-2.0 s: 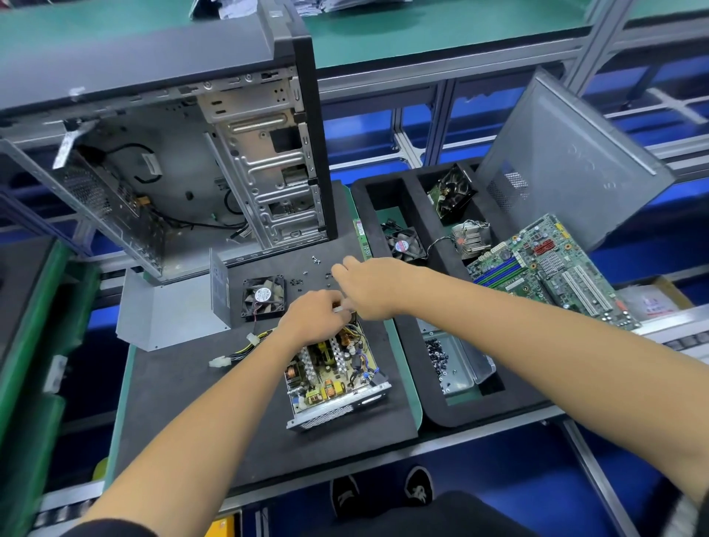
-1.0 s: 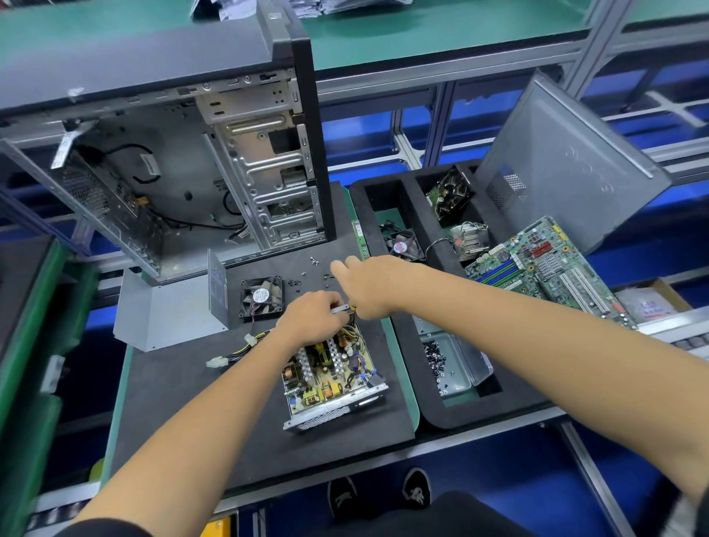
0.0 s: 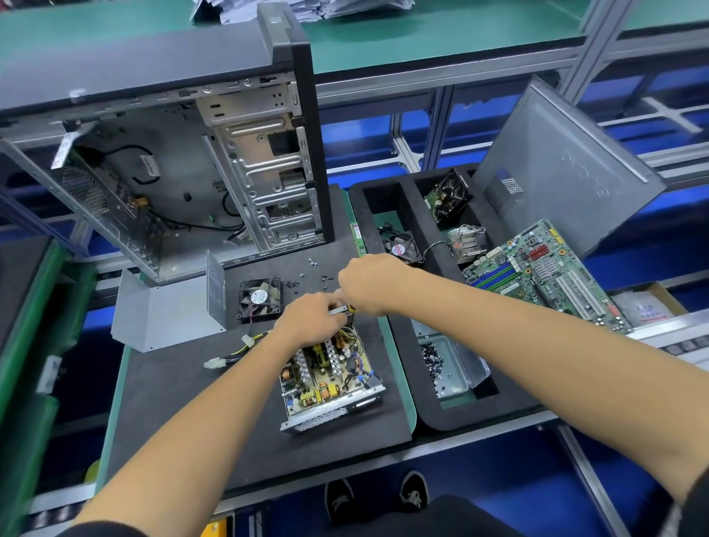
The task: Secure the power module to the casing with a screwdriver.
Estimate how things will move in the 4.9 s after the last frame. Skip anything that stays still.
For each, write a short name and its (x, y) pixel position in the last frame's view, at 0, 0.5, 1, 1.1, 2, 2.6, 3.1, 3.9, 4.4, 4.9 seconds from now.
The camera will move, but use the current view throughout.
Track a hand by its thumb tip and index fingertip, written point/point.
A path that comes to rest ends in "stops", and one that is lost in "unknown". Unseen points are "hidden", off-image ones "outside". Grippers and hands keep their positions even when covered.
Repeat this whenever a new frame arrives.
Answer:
yellow and black screwdriver: hidden (354, 306) (350, 308) (351, 308) (330, 250) (326, 248) (303, 228) (239, 271) (226, 334) (248, 380)
small screw: hidden hidden hidden hidden hidden hidden (308, 270) (266, 320) hidden hidden
left hand: (341, 313)/(342, 316) (339, 314)/(335, 319) (341, 313)/(336, 319) (342, 312)/(336, 319) (279, 281)/(285, 283) (294, 280)/(292, 285) (303, 264)/(306, 267) (264, 324)/(255, 318) (269, 374)/(265, 366) (290, 406)/(283, 398)
right hand: (357, 286)/(360, 285) (346, 293)/(372, 287) (350, 291)/(355, 286) (349, 291)/(355, 289) (317, 249)/(333, 247) (317, 250)/(333, 246) (293, 222)/(309, 226) (228, 262)/(249, 263) (223, 333)/(235, 322) (243, 382)/(252, 369)

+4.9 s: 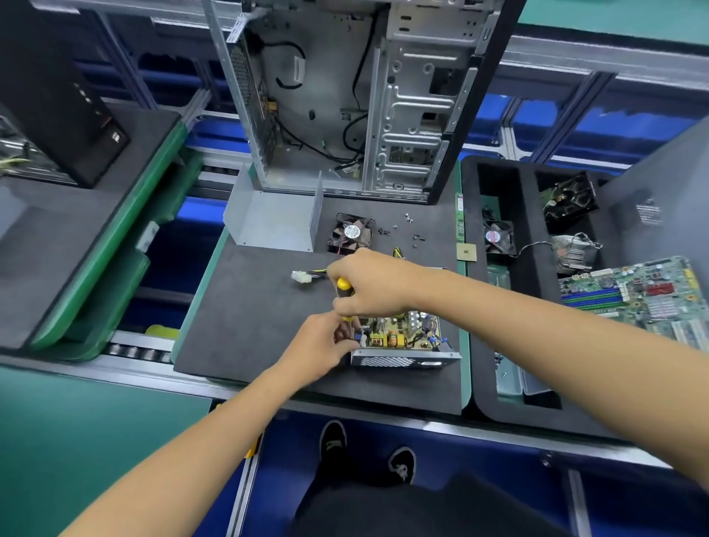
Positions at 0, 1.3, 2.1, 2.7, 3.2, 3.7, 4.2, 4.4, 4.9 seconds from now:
right hand: (340, 299)/(354, 290) (339, 313)/(346, 307) (365, 312)/(358, 302) (345, 292)/(360, 285) (363, 309)/(369, 305) (364, 312)/(372, 308) (358, 312)/(367, 309) (361, 308)/(374, 304) (362, 310)/(374, 302)

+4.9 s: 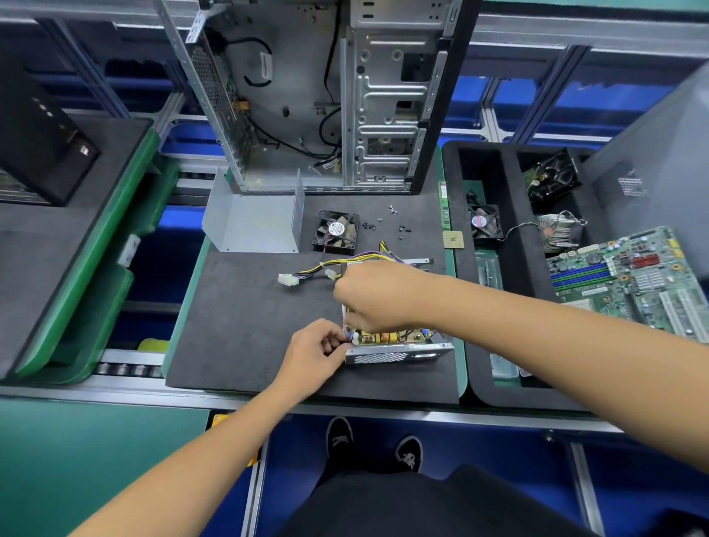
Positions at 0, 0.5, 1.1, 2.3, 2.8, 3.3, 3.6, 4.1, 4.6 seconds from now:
yellow and black screwdriver: hidden (348, 304) (342, 305) (337, 293) (340, 291) (349, 288) (357, 291) (354, 303) hidden
small screw: hidden hidden hidden (326, 322) (331, 318) (340, 320) hidden hidden hidden
left hand: (349, 346)/(345, 342) (346, 351)/(344, 340) (337, 344)/(337, 340) (318, 317)/(328, 312) (323, 322)/(334, 320) (330, 325)/(340, 325) (348, 334)/(353, 326) (351, 336)/(352, 329) (345, 343)/(347, 339)
right hand: (349, 308)/(360, 300) (351, 304)/(370, 298) (340, 302)/(358, 294) (337, 284)/(356, 281) (339, 284)/(359, 280) (346, 279)/(368, 274) (356, 281)/(382, 279) (355, 295)/(375, 290) (342, 313)/(356, 306)

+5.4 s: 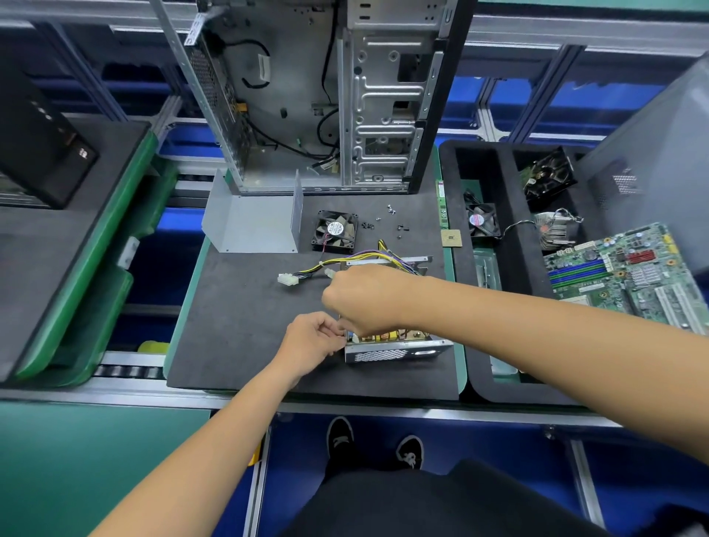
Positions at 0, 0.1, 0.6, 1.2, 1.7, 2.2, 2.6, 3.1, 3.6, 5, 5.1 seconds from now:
yellow and black screwdriver: hidden hidden hidden hidden hidden hidden (348, 303) (333, 297) (319, 290) (418, 182) (418, 181)
left hand: (345, 341)/(340, 337) (345, 344)/(340, 337) (344, 344)/(342, 340) (339, 347)/(340, 340) (341, 347)/(337, 349) (342, 332)/(343, 336) (340, 335)/(348, 328) (324, 331)/(333, 329) (340, 339)/(339, 329) (365, 213)/(369, 214) (366, 215)/(368, 215)
right hand: (346, 306)/(350, 305) (346, 306)/(350, 303) (345, 303)/(360, 293) (336, 307)/(348, 300) (338, 316)/(350, 311) (349, 309)/(368, 301) (356, 301)/(372, 292) (329, 307)/(340, 300) (323, 302)/(334, 288) (415, 178)/(428, 178) (414, 177)/(426, 178)

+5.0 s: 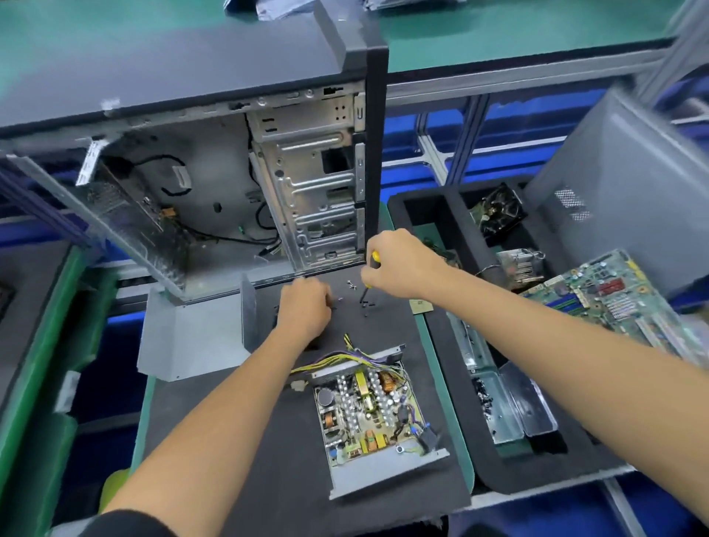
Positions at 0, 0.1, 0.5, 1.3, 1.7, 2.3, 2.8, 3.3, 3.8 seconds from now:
yellow and black screwdriver: (371, 269) (371, 266) (356, 266) (374, 276) (360, 272) (305, 313) (287, 351) (291, 361) (300, 441)
small screw: hidden hidden hidden hidden (329, 299) (290, 348) (287, 386) (295, 399) hidden
left hand: (325, 299)/(330, 299) (326, 301)/(328, 297) (326, 300)/(330, 300) (317, 290)/(334, 291) (322, 297)/(328, 296) (293, 353)/(294, 353) (288, 391)/(284, 392) (298, 401)/(291, 409) (323, 462)/(321, 456)
right hand: (367, 267)/(381, 261) (366, 265)/(379, 260) (353, 267)/(362, 263) (367, 274)/(377, 274) (355, 269)/(366, 272) (295, 313)/(305, 314) (276, 359)/(291, 353) (280, 369)/(296, 364) (287, 460)/(303, 437)

